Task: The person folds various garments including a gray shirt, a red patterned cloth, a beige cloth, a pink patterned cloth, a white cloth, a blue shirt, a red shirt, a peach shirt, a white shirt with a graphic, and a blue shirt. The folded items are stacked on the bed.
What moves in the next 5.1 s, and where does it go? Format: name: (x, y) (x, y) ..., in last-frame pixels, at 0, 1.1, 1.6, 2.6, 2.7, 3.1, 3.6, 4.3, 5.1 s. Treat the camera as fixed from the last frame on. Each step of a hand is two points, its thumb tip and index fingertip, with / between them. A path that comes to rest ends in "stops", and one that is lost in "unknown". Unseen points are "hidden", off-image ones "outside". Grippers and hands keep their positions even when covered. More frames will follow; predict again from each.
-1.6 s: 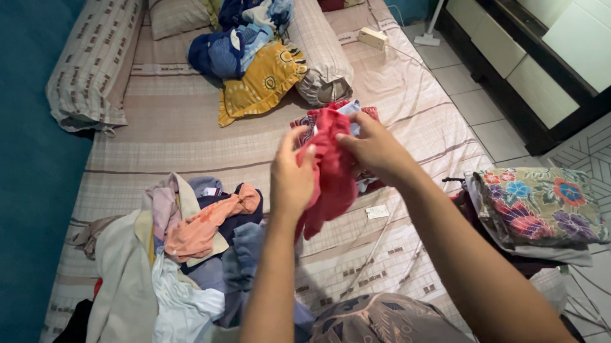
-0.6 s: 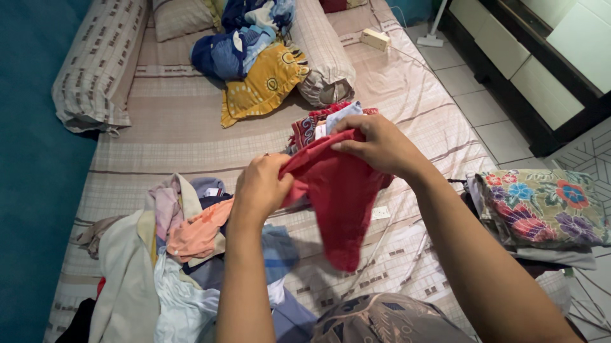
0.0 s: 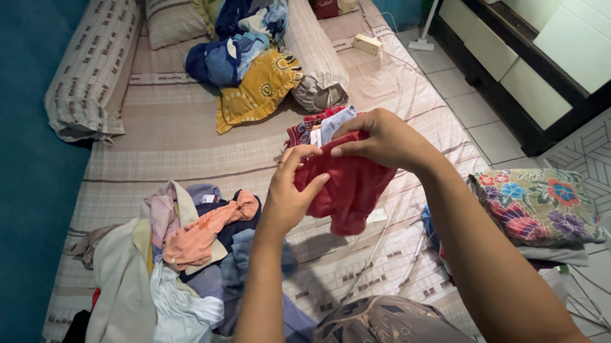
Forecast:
red shirt: (347, 183) (352, 193) (353, 194) (357, 185) (354, 185) (333, 195) (338, 206) (308, 152) (334, 189)
left hand: (327, 175)/(318, 150) (327, 170)/(321, 160) (333, 174)/(324, 160) (314, 219)/(298, 212) (310, 214)/(291, 207) (269, 166)/(280, 161) (314, 187)/(333, 175) (271, 110)/(289, 110) (296, 168)/(310, 164)
right hand: (336, 154)/(332, 145) (336, 166)/(332, 158) (338, 160)/(333, 154) (358, 152)/(353, 143) (361, 151)/(356, 142) (358, 179)/(348, 176) (342, 136)/(332, 128) (336, 173)/(322, 163) (336, 148)/(326, 149)

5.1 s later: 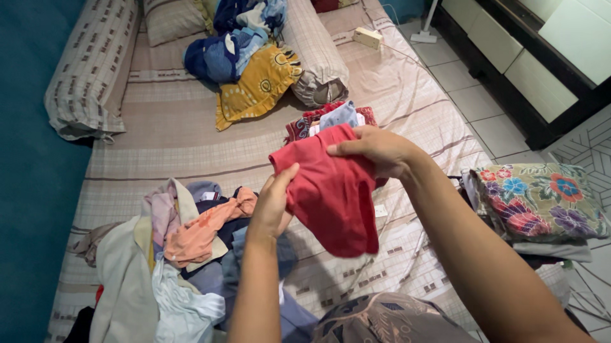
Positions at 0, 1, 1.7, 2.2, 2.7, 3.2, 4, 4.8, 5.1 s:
red shirt: (330, 189) (312, 144) (324, 168) (331, 132) (329, 127) (330, 124) (340, 123) stops
peach shirt: (203, 232) (203, 232) (203, 232) (203, 232) (203, 232) (203, 232) (203, 232) (113, 216) (191, 234)
left hand: (293, 168)/(306, 163) (288, 165)/(312, 157) (303, 167)/(306, 159) (340, 145)/(329, 125) (340, 134)/(330, 114) (339, 130)/(329, 111) (286, 182)/(273, 175) (241, 244)/(237, 246) (301, 232)/(304, 223)
right hand: (331, 147)/(321, 148) (334, 136)/(319, 135) (334, 157)/(327, 155) (339, 138)/(338, 119) (335, 121)/(333, 107) (336, 117)/(334, 101) (335, 144)/(334, 120) (321, 218)/(314, 212) (313, 211)/(315, 224)

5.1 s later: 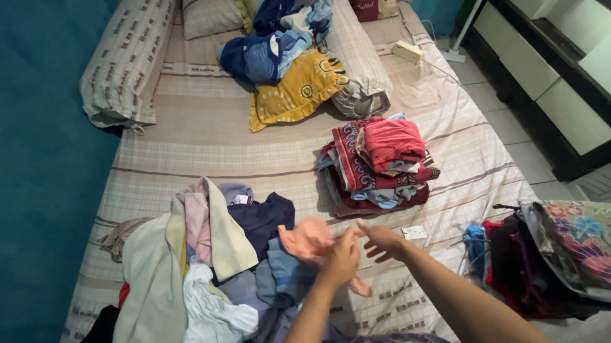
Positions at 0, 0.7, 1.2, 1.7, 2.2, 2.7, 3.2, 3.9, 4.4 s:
peach shirt: (313, 244) (360, 178) (404, 215) (410, 164) (385, 185) (380, 181) (409, 174) (412, 172) (404, 186)
left hand: (356, 245)/(358, 235) (344, 197)/(334, 175) (383, 184)/(347, 140) (415, 176)/(421, 144) (386, 152)/(386, 142) (396, 140)/(397, 133) (397, 171)/(380, 169) (456, 148)/(441, 140) (412, 169)/(419, 158)
right hand: (362, 223)/(361, 236) (398, 187)/(387, 164) (440, 188)/(421, 148) (461, 158)/(457, 127) (453, 185)/(437, 170) (425, 174)/(419, 177) (480, 153)/(477, 160) (458, 141)/(447, 120) (461, 169)/(437, 132)

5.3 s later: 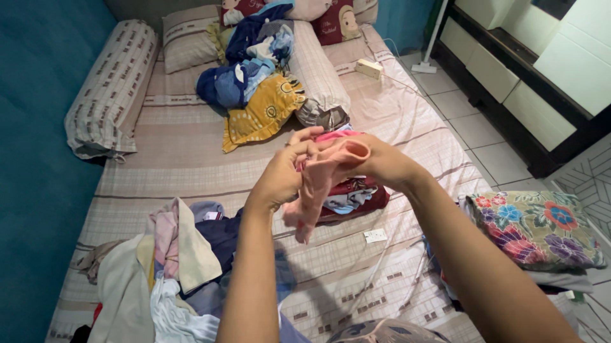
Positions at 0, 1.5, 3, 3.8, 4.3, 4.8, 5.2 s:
peach shirt: (321, 179) (330, 170) (343, 133) (341, 146) stops
white shirt with graphic: (179, 316) (179, 316) (179, 316) (173, 335) (184, 333) (276, 235) (314, 200)
left hand: (324, 167)/(321, 162) (277, 135)/(294, 146) (340, 158)/(325, 140) (219, 325)/(209, 323) (216, 319)/(209, 319) (242, 234)/(251, 225) (290, 212)/(289, 197)
right hand: (338, 174)/(319, 153) (343, 169)/(341, 175) (352, 149)/(354, 132) (294, 227)/(288, 204) (267, 272)/(259, 253) (257, 251)/(255, 233) (311, 179)/(308, 179)

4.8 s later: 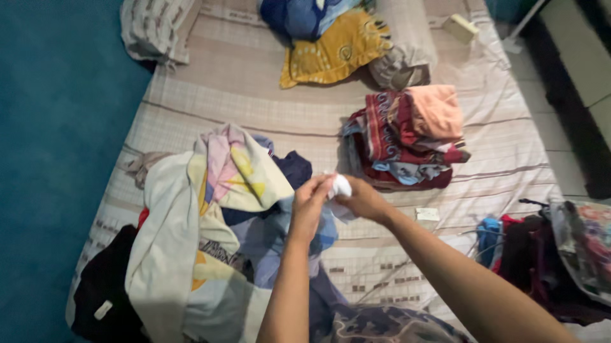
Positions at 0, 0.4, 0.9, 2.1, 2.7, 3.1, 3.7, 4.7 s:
white shirt with graphic: (338, 189) (395, 164) (419, 153) (445, 148) (433, 149) (427, 162) (443, 126) (452, 154)
left hand: (330, 180)/(336, 173) (384, 170)/(387, 153) (418, 115)/(425, 103) (459, 97)/(444, 113) (460, 123)/(473, 113) (442, 123)/(446, 117) (460, 96)/(458, 93) (458, 155)/(457, 142)
right hand: (334, 200)/(331, 182) (424, 140)/(415, 140) (500, 135)/(491, 131) (501, 94)/(485, 97) (501, 131)/(486, 84) (473, 141)/(456, 125) (496, 102)/(477, 87) (476, 111)/(461, 103)

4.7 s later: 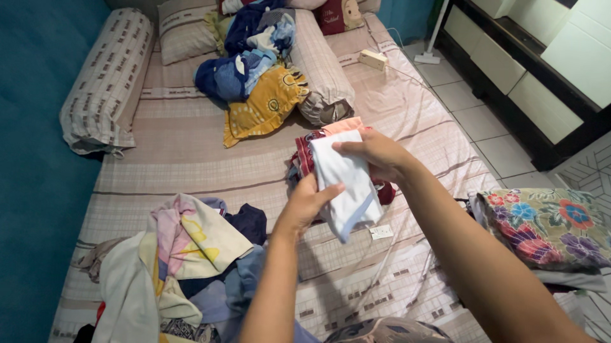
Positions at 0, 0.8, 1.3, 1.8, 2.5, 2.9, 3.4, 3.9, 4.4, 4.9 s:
white shirt with graphic: (346, 183) (346, 128) (344, 128) (349, 134) stops
blue garment with stripe: (248, 276) (248, 276) (248, 276) (248, 276) (260, 274) (336, 274) (347, 210) (352, 191) (351, 182) (343, 200)
left hand: (340, 187)/(341, 174) (344, 137)/(334, 120) (344, 158)/(330, 138) (260, 286)/(254, 281) (266, 289)/(261, 284) (319, 221)/(321, 217) (291, 195)/(299, 186) (304, 199)/(296, 199) (312, 169)/(330, 167) (316, 201)/(319, 193)
right hand: (339, 147)/(331, 141) (359, 129)/(357, 112) (352, 134)/(352, 123) (303, 197)/(300, 188) (316, 246)/(315, 241) (334, 245)/(313, 222) (369, 208)/(360, 185) (407, 170)/(403, 160) (330, 204)/(322, 179) (374, 182)/(357, 184)

